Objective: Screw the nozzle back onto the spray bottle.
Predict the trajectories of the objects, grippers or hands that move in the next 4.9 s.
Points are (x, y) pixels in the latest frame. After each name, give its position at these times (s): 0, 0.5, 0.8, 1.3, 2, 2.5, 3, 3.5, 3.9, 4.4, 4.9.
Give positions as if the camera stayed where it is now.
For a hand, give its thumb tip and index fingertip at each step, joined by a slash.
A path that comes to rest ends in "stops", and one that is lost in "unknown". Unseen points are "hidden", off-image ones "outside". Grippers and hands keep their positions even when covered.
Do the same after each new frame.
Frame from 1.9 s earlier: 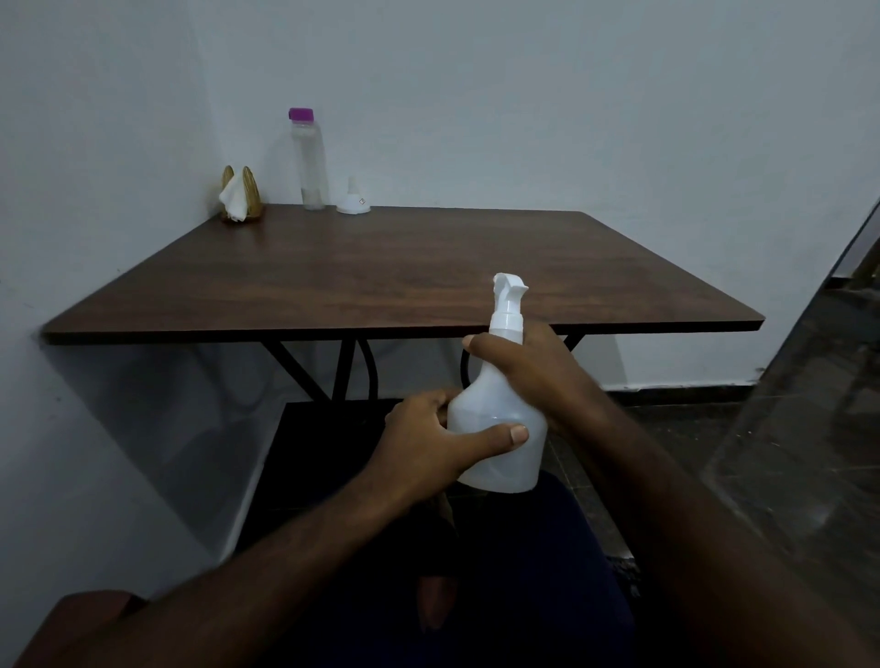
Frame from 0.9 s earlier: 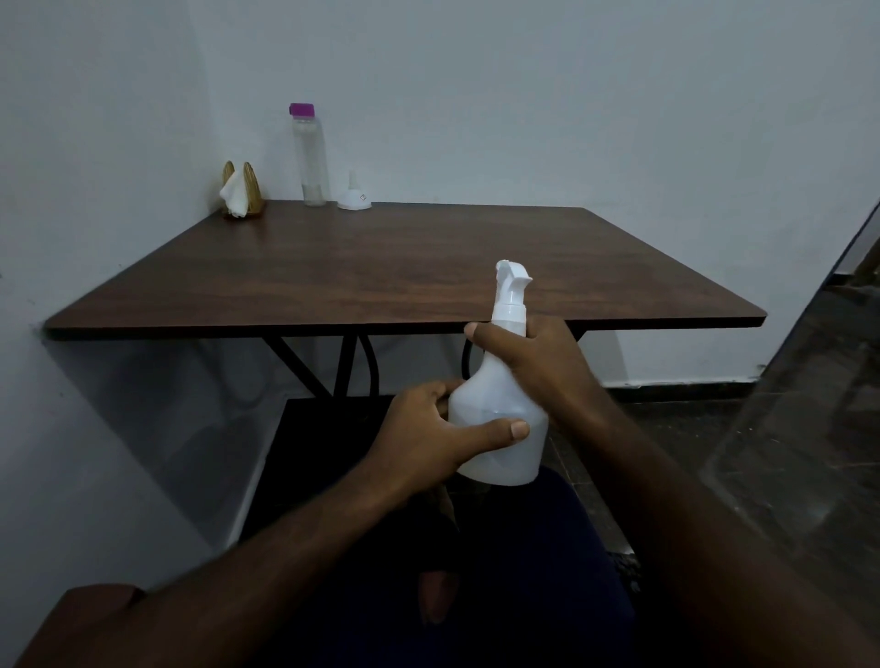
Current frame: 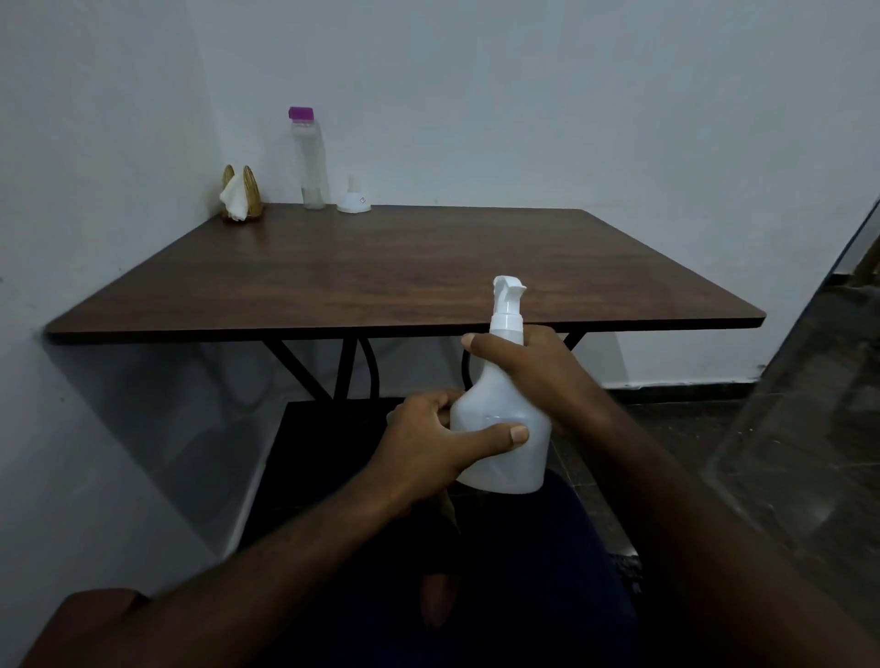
right hand: (465, 337)/(489, 358) (477, 347)/(494, 362) (460, 340)/(483, 359) (460, 341)/(478, 358) (472, 354)/(484, 362) (472, 348)/(485, 358) (470, 347)/(484, 360) (467, 348)/(481, 360) (475, 355)/(487, 364) (468, 337)/(485, 343) (472, 339)/(482, 339)

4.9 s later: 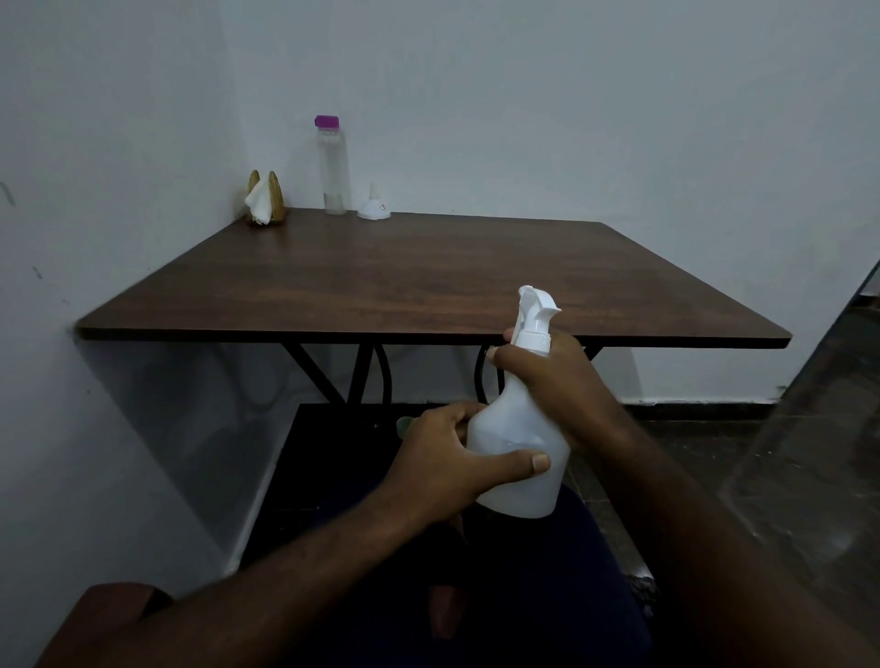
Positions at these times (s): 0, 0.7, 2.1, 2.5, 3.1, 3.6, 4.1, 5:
white spray bottle: (521, 423) (522, 426) (522, 429) (516, 421) (487, 351) (453, 259) (460, 202) (425, 173)
left hand: (543, 461)/(517, 419) (547, 469)/(520, 423) (544, 471)/(522, 430) (540, 466)/(512, 418) (509, 432)/(482, 340) (496, 308)/(442, 265) (466, 257)/(454, 207) (427, 207)/(406, 190)
right hand: (491, 350)/(501, 350) (494, 361)/(502, 357) (502, 361)/(509, 372) (493, 355)/(501, 351) (484, 328)/(452, 281) (444, 254)/(445, 279) (446, 195)/(432, 218) (413, 195)/(428, 177)

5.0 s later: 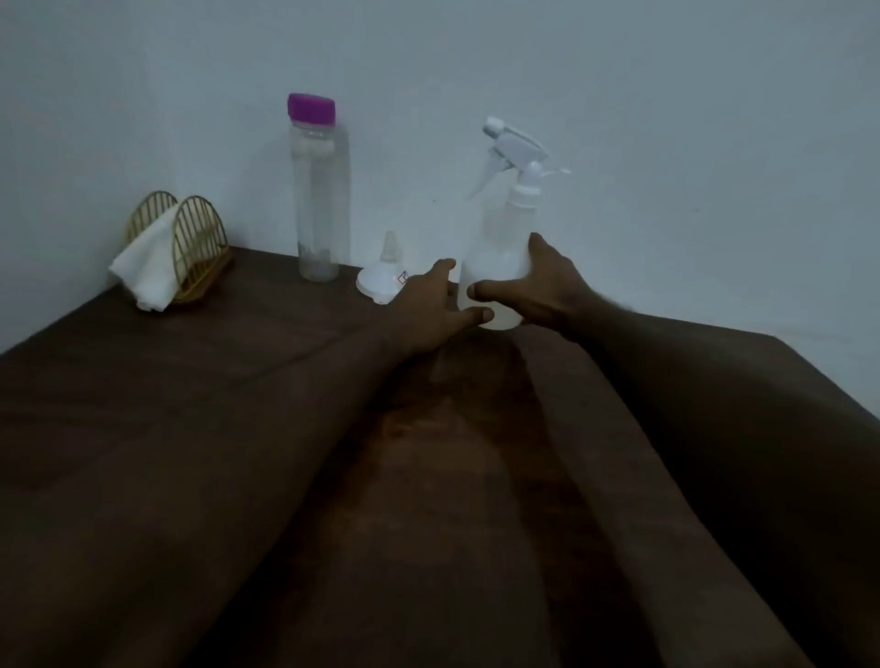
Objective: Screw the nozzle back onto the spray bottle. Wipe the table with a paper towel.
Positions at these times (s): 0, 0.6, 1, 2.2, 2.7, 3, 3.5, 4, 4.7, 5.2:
white spray bottle: (502, 248) (517, 246) (513, 247) (486, 239) stops
white paper towel: (149, 264) (149, 264) (149, 264) (149, 264) (149, 264) (149, 264) (149, 264) (149, 264) (158, 242) (153, 245)
left hand: (493, 312)/(455, 260) (500, 298)/(458, 299) (495, 297)/(465, 302) (399, 340)/(396, 277) (226, 304)/(228, 292) (150, 302)/(153, 300) (105, 306)/(77, 278) (104, 251)/(105, 254) (142, 246)/(140, 246) (101, 249)/(126, 262)
right hand: (468, 289)/(501, 243) (487, 282)/(515, 251) (484, 283)/(518, 240) (498, 356)/(499, 333) (521, 327)/(500, 316) (362, 320)/(360, 295) (160, 269)/(176, 286) (135, 249)/(168, 267) (145, 231)/(153, 255) (150, 231)/(163, 249)

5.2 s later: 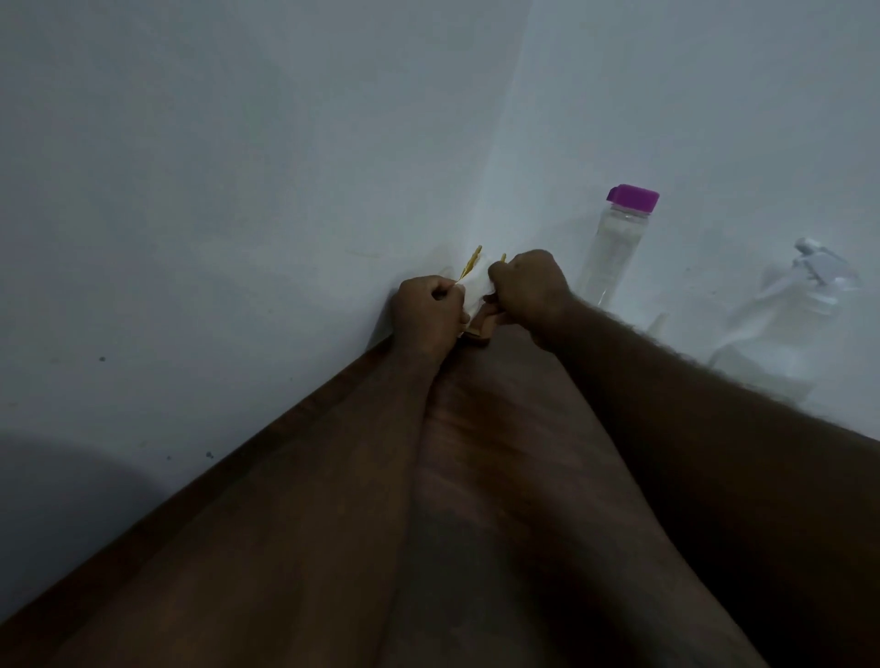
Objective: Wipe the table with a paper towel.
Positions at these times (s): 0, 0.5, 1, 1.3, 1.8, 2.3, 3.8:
white paper towel: (478, 287) (523, 271) (814, 448) outside hidden hidden hidden
left hand: (455, 283)/(462, 296) (458, 273)/(455, 284) (703, 355)/(708, 381) outside outside outside outside
right hand: (492, 276)/(492, 292) (558, 225)/(553, 236) outside/(856, 365) outside unknown

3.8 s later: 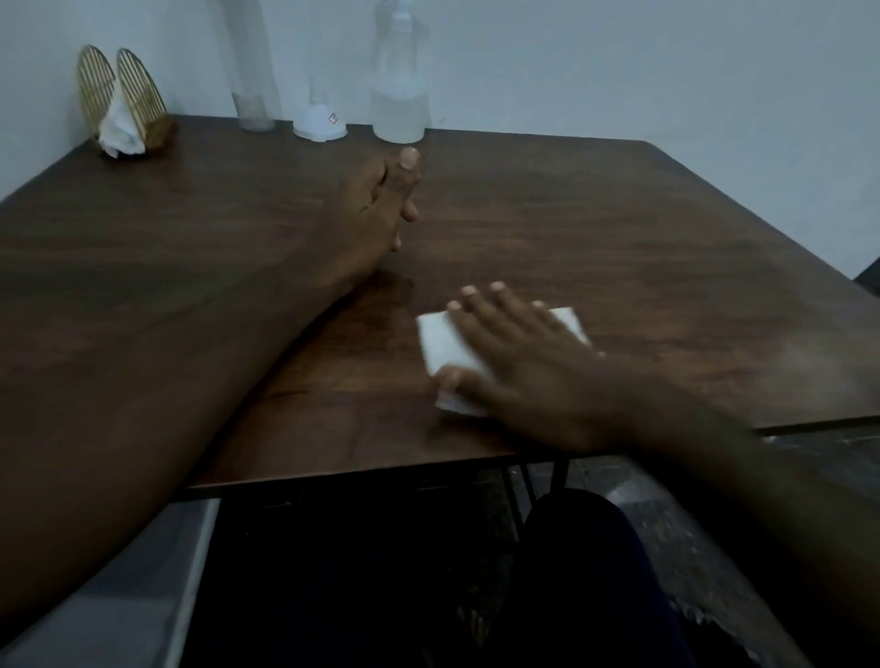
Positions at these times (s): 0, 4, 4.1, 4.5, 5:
white paper towel: (498, 354) hidden (347, 209) (356, 195) (506, 146)

